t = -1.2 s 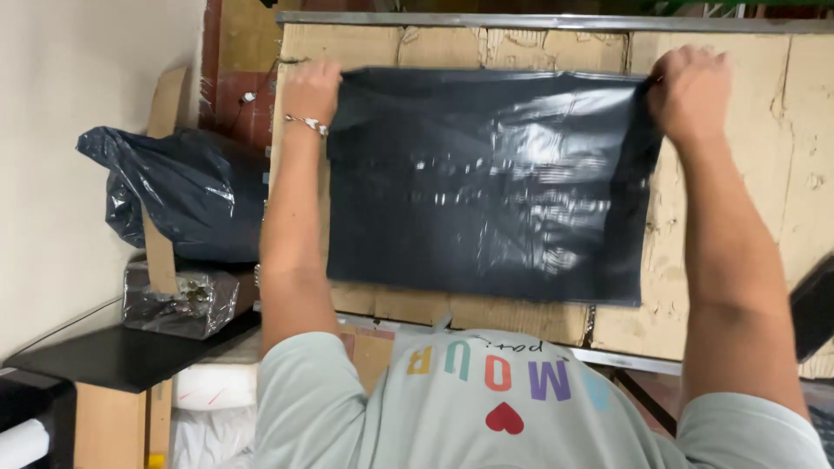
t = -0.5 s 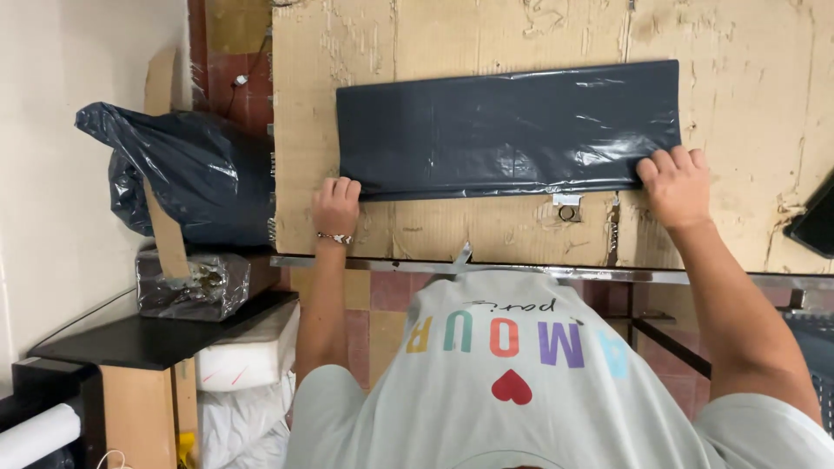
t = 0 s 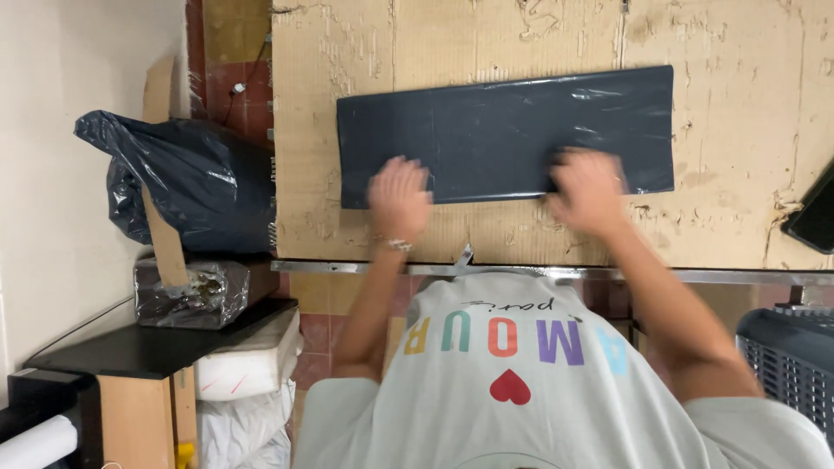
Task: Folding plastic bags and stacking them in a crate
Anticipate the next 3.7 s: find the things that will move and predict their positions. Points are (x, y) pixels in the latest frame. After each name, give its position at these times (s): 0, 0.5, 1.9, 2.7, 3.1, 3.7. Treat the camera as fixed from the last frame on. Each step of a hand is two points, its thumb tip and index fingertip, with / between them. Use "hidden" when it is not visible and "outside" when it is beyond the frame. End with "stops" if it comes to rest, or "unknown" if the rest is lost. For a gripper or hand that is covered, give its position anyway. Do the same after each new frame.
black plastic bag: (506, 138) (509, 133) (547, 144) (543, 153) outside outside
left hand: (432, 193)/(428, 168) (448, 142)/(423, 105) (455, 128)/(463, 157) (524, 111)/(509, 93) (823, 313)/(806, 297) outside
right hand: (544, 196)/(552, 174) (542, 140)/(575, 94) (544, 208)/(531, 210) (538, 222)/(551, 214) (743, 312)/(757, 283) outside

